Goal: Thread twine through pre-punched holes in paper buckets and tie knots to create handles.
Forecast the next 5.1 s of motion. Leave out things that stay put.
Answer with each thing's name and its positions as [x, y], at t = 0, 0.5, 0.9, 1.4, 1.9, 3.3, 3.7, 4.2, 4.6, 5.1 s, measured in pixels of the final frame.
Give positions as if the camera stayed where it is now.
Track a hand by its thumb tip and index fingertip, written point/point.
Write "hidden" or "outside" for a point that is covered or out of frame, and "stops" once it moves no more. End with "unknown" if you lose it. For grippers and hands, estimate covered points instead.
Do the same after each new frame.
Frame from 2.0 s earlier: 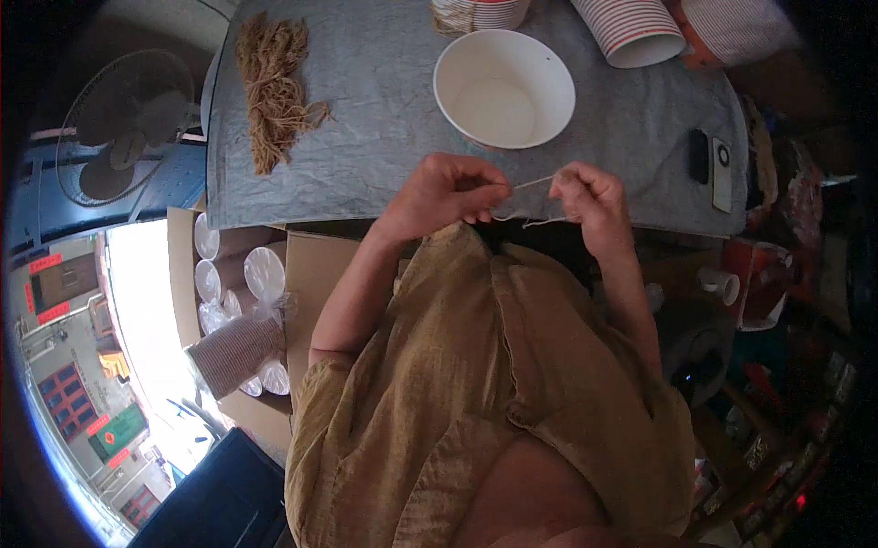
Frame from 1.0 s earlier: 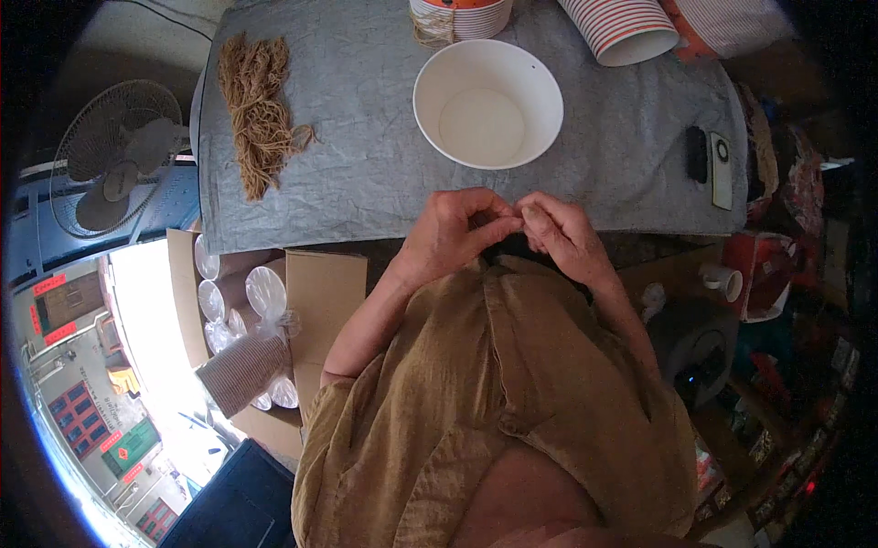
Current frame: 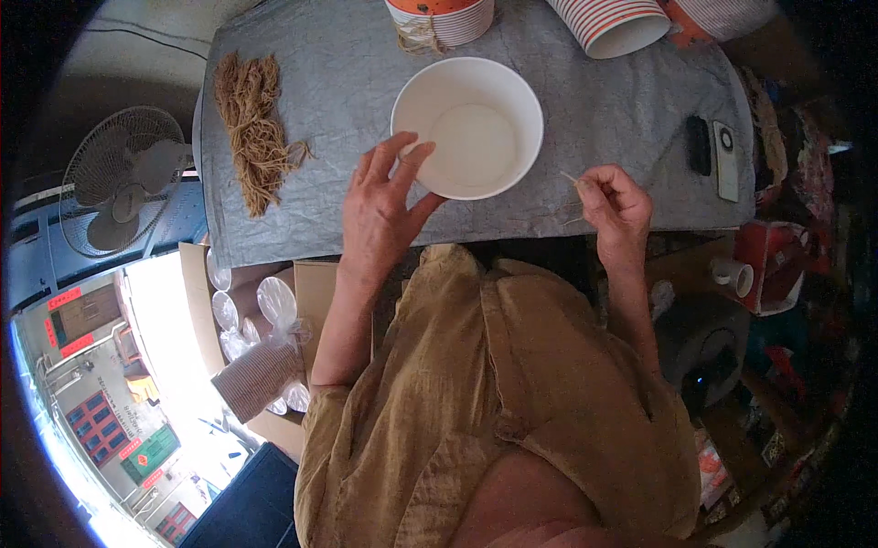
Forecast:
white paper bucket: [468, 129] [463, 127] [461, 130] [461, 130] [461, 130] [497, 168] [500, 170] [505, 164] [474, 140] [481, 131]
single strand of jute twine: [575, 182] [555, 151] [521, 166] [509, 187] [502, 193] [510, 228] [513, 229] [514, 222] [518, 193] [535, 184]
left hand: [441, 195]/[435, 148] [443, 197]/[440, 180] [471, 203]/[471, 165] [502, 208]/[488, 187] [490, 189]/[485, 188] [480, 257]/[486, 235] [477, 255]/[489, 236] [488, 251]/[501, 231] [483, 216]/[499, 200] [491, 202]/[506, 189]
right hand: [582, 183]/[580, 185] [564, 154]/[562, 155] [535, 162]/[528, 166] [519, 186]/[519, 189] [513, 189]/[511, 186] [518, 221]/[525, 223] [519, 225]/[527, 225] [520, 217]/[527, 220] [533, 187]/[525, 175] [521, 199]/[514, 198]

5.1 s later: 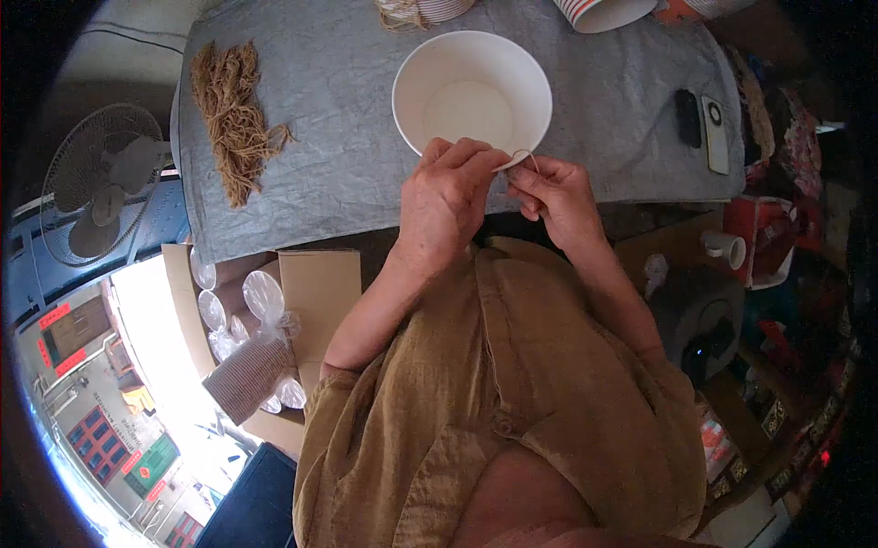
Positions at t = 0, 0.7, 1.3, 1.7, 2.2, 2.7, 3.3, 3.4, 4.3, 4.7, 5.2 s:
single strand of jute twine: [528, 155] [538, 152] [539, 136] [531, 137] [536, 152] [520, 149] [510, 151] [510, 151] [508, 140] [513, 145] [519, 146]
left hand: [485, 173]/[500, 159] [515, 158]/[531, 144] [514, 135]/[523, 146] [511, 139]/[521, 146] [507, 155]/[516, 148] [500, 155]/[501, 145] [498, 155]/[495, 142] [495, 156]/[494, 144] [493, 143]/[493, 132] [498, 145]/[499, 135] [506, 152]/[507, 141]
right hand: [515, 170]/[507, 170] [537, 172]/[539, 179] [543, 155]/[543, 131] [547, 136]/[545, 131] [538, 127]/[531, 127] [526, 129]/[520, 133] [517, 132]/[514, 140] [516, 134]/[513, 141] [516, 150]/[518, 139] [520, 139]/[520, 141] [525, 140]/[521, 140]

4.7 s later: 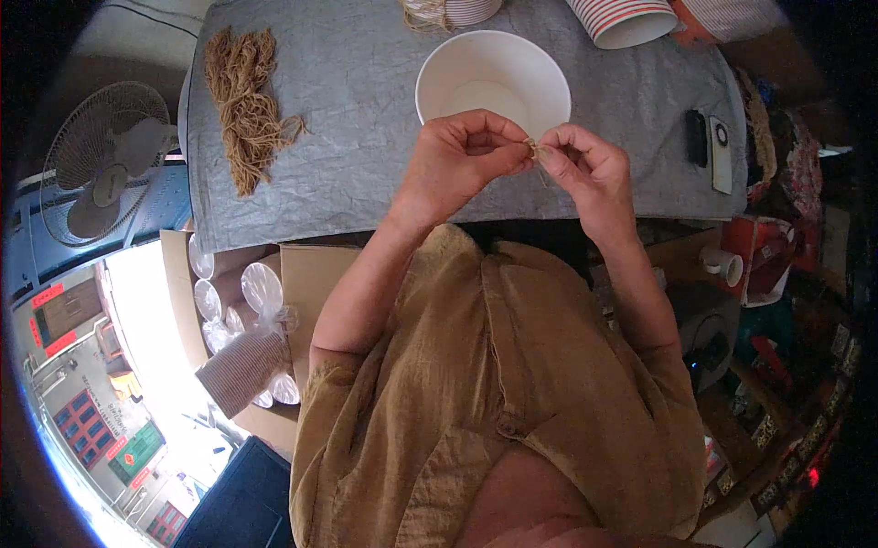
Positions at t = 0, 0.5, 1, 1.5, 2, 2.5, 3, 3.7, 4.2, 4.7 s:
single strand of jute twine: [535, 153] [541, 155] [543, 156] [537, 158] [535, 162] [550, 165] [540, 160] [543, 159] [544, 161] [548, 148]
left hand: [522, 152]/[522, 143] [529, 160]/[530, 149] [526, 159]/[528, 152] [528, 165]/[526, 154] [527, 169]/[525, 160] [528, 164]/[522, 159] [532, 169]/[526, 160] [532, 165]/[530, 158] [532, 162]/[531, 156] [537, 157]/[543, 144]
right hand: [542, 149]/[541, 150] [547, 150]/[542, 149] [554, 141]/[541, 144] [546, 150]/[538, 148] [543, 163]/[540, 162] [564, 146]/[549, 149] [549, 156]/[546, 155] [557, 148]/[548, 156] [557, 150]/[547, 153] [562, 137]/[556, 137]

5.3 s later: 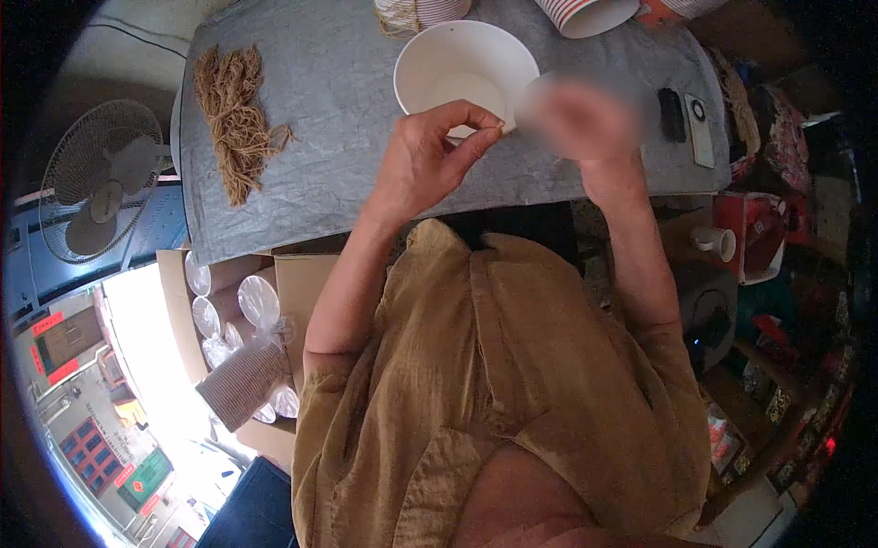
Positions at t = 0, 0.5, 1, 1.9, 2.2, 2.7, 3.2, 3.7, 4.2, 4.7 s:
white paper bucket: [465, 79] [467, 77] [443, 59] [443, 59] [443, 59] [443, 59] [443, 59] [447, 94] [447, 104] [449, 103]
single strand of jute twine: [510, 129] [506, 124] [576, 87] [521, 133] [469, 131] [503, 148] [437, 56] [401, 100] [394, 95] [396, 90]
left hand: [492, 136]/[493, 127] [466, 134]/[458, 114] [540, 155]/[546, 153] [449, 164]/[443, 159] [474, 175]/[472, 165] [464, 149]/[458, 135] [414, 119]/[414, 94] [395, 180]/[416, 157] [399, 190]/[416, 168] [399, 188]/[417, 163]
right hand: [539, 109]/[536, 114] [601, 90]/[585, 80] [598, 99]/[581, 73] [570, 113]/[582, 82] [496, 172]/[486, 162] [532, 134]/[528, 137] [430, 31]/[434, 37] [465, 130]/[471, 135] [475, 149]/[480, 150] [472, 149]/[481, 147]

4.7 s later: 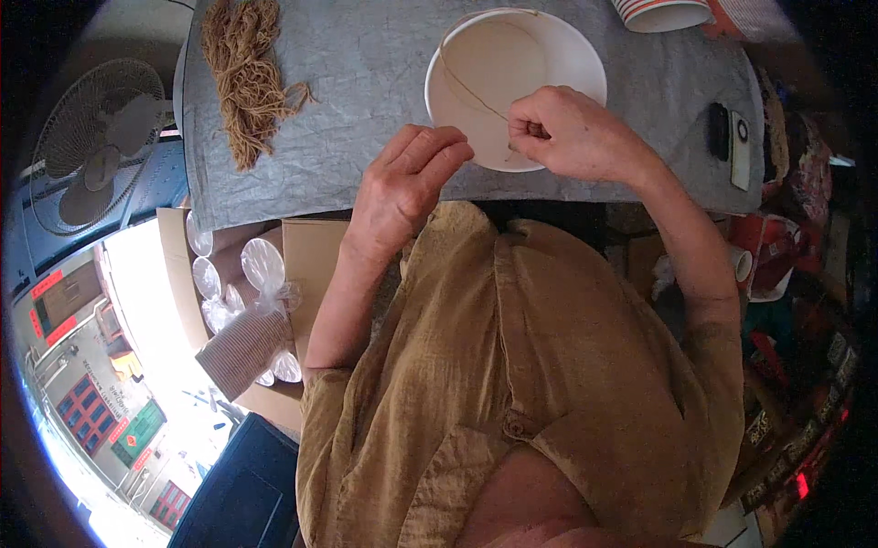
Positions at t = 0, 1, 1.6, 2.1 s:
white paper bucket: [514, 88] [512, 41] [521, 42] [524, 45]
single strand of jute twine: [443, 58] [535, 103] [506, 38] [509, 42]
left hand: [439, 172]/[464, 148] [485, 119]/[509, 106] [489, 119]/[520, 104] [495, 125]/[521, 109]
right hand: [525, 139]/[533, 137] [539, 122]/[523, 100] [548, 135]/[529, 139] [543, 129]/[525, 128]

